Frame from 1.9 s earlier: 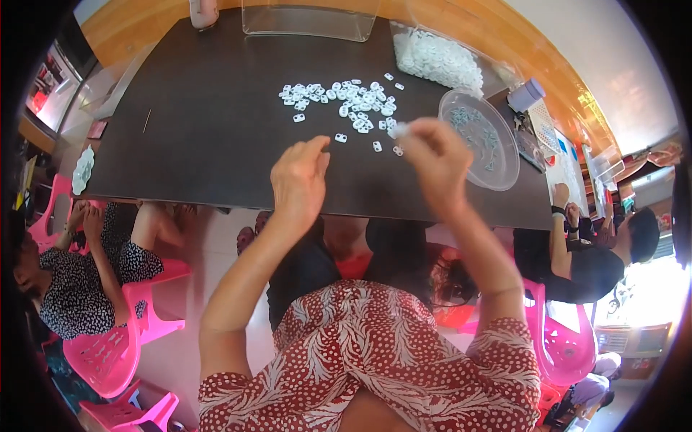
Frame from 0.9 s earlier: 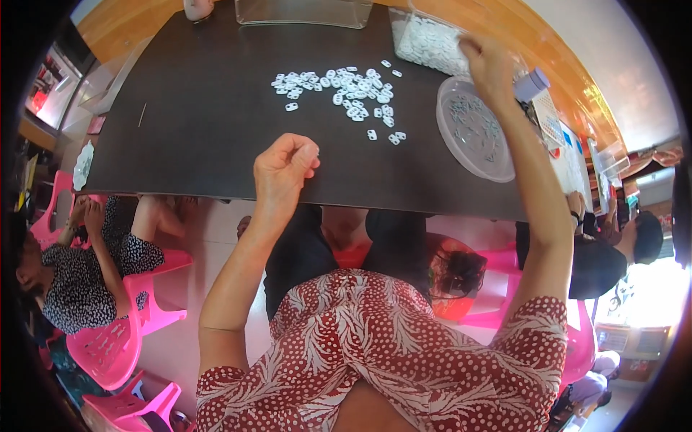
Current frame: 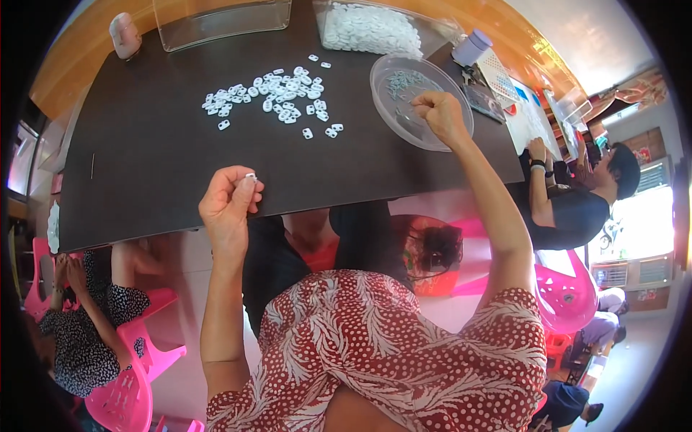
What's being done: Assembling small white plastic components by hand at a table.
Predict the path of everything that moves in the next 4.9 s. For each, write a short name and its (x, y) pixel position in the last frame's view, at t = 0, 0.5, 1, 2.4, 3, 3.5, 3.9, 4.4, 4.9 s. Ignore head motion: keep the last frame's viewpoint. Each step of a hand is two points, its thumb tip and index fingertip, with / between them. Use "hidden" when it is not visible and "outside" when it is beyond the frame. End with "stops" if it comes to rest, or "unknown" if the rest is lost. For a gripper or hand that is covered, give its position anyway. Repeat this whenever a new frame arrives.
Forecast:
white two-hole plastic insert: (251, 176) (248, 179) (249, 177) hidden hidden hidden hidden (264, 178) (264, 182)
small metal spring: hidden hidden hidden hidden (265, 133) (270, 153) (275, 171) (272, 177) (272, 182)
left hand: (249, 176)/(252, 171) (247, 178)/(249, 174) (247, 178)/(249, 173) (272, 144)/(274, 137) (255, 140)/(256, 134) (269, 165)/(269, 160) (260, 170)/(262, 165) (262, 177)/(266, 175) (262, 182)/(267, 179)
right hand: (416, 109)/(415, 104) (404, 117)/(400, 111) (400, 118)/(402, 118) (288, 142)/(282, 129) (286, 125)/(279, 117) (281, 160)/(283, 162) (284, 170)/(282, 165) (283, 178)/(278, 176) (283, 181)/(279, 181)

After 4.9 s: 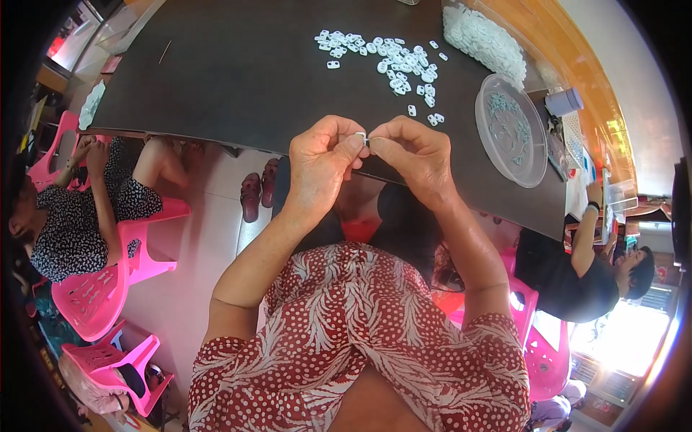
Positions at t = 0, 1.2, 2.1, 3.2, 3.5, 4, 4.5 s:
white two-hole plastic insert: (361, 136) (353, 143) (351, 146) (354, 142) (355, 131) (353, 127) (353, 126)
small metal spring: (368, 139) (358, 147) (354, 150) (357, 145) (361, 134) stops
left hand: (360, 135)/(365, 134) (352, 143)/(355, 135) (348, 148)/(353, 142) (352, 143)/(358, 140) (351, 132)/(358, 129) (351, 126)/(355, 123) (351, 125)/(355, 122)
right hand: (379, 143)/(374, 142) (367, 148)/(365, 147) (363, 149)/(362, 151) (366, 142)/(363, 148) (378, 129)/(374, 132) (404, 84)/(400, 78) (399, 84)/(400, 75)

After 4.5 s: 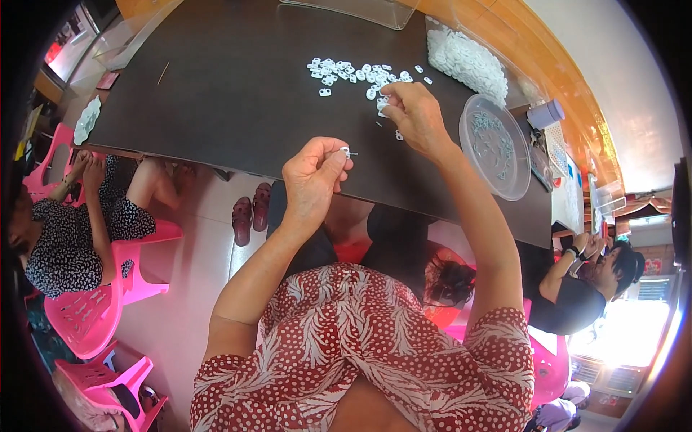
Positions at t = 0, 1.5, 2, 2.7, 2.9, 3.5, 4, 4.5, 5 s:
white two-hole plastic insert: (345, 151) (338, 160) (338, 161) (344, 163) (345, 163) (344, 168) (344, 174) stops
white oval plastic housing: (383, 102) (351, 151) (343, 154) (347, 157) (348, 158) (346, 161) (346, 167) (344, 169) (342, 170)
left hand: (343, 151)/(347, 148) (340, 163)/(342, 153) (340, 161)/(339, 146) (339, 160)/(343, 151) (338, 159)/(343, 151) (336, 165)/(342, 154) (338, 173)/(338, 153) (333, 172)/(335, 157) (330, 174)/(335, 158)
right hand: (387, 109)/(387, 100) (359, 150)/(355, 143) (354, 156)/(349, 151) (353, 171)/(352, 153) (350, 176)/(350, 155) (348, 175)/(353, 155) (346, 182)/(352, 159) (342, 182)/(350, 161) (341, 185)/(349, 164)

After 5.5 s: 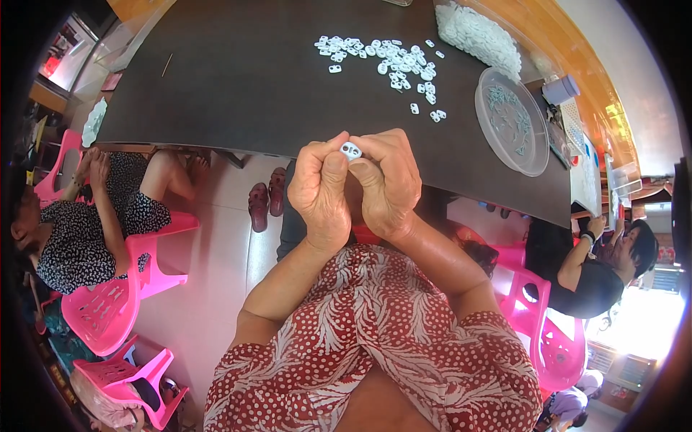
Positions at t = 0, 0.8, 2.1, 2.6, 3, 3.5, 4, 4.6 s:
white two-hole plastic insert: (414, 108) (414, 108) (414, 108) (414, 108) (401, 114) (363, 131) (357, 134) (354, 132)
right hand: (350, 160)/(358, 141) (345, 159)/(351, 143) (469, 38)/(467, 27) (416, 107)/(410, 100) (408, 116)/(413, 113) (374, 136)/(374, 138) (407, 95)/(408, 94) (401, 107)/(404, 105)

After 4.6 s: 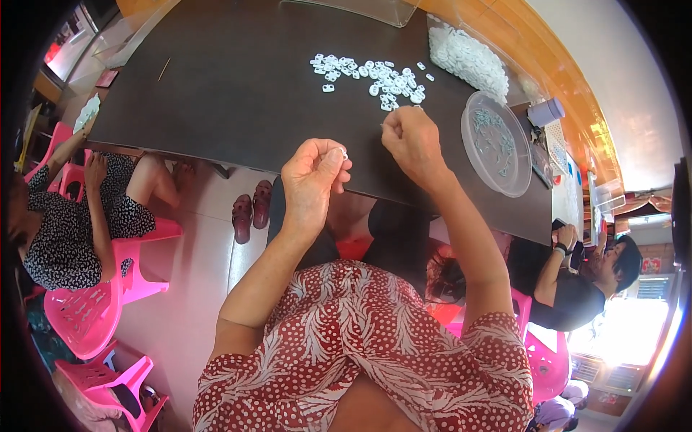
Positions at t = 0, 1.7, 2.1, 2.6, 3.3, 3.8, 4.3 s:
white two-hole plastic insert: (344, 152) (344, 163) (343, 162) (345, 162) (362, 150) (363, 139) (361, 144)
small metal spring: (383, 125) (350, 164) (347, 164) (349, 165) (368, 151) (369, 141) (365, 146)
left hand: (338, 148)/(342, 151) (343, 164)/(347, 162) (344, 161)/(345, 161) (344, 163)/(346, 158) (360, 149)/(363, 147) (359, 138)/(362, 136) (353, 142)/(358, 139)
right hand: (390, 128)/(393, 127) (359, 164)/(361, 155) (354, 167)/(356, 157) (357, 166)/(356, 163) (401, 148)/(399, 141) (395, 98)/(387, 92) (456, 122)/(453, 115)

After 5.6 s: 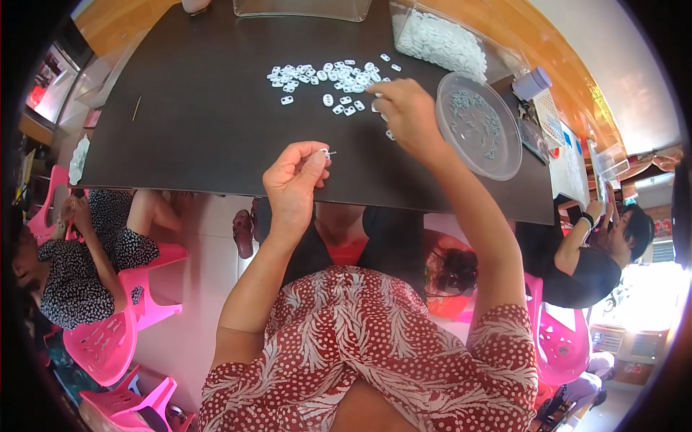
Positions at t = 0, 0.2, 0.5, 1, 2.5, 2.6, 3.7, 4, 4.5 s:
white two-hole plastic insert: (324, 153) (328, 152) (328, 151) (323, 147) (315, 161) (315, 161) (312, 170) (311, 174) (303, 181)
white oval plastic housing: (328, 99) (328, 99) (330, 111) (334, 130) (313, 156) (313, 156) (307, 163) (306, 168) (297, 177)
left hand: (323, 152)/(326, 148) (324, 150)/(327, 146) (326, 151)/(329, 147) (319, 147)/(321, 138) (313, 162)/(311, 146) (313, 163)/(312, 145) (300, 163)/(303, 153) (299, 169)/(301, 156) (289, 182)/(293, 167)
right hand: (381, 102)/(374, 90) (336, 97)/(326, 91) (342, 104)/(345, 100) (342, 124)/(335, 123) (325, 151)/(321, 149) (326, 152)/(322, 149) (320, 176)/(315, 153) (317, 184)/(314, 158) (305, 187)/(307, 163)

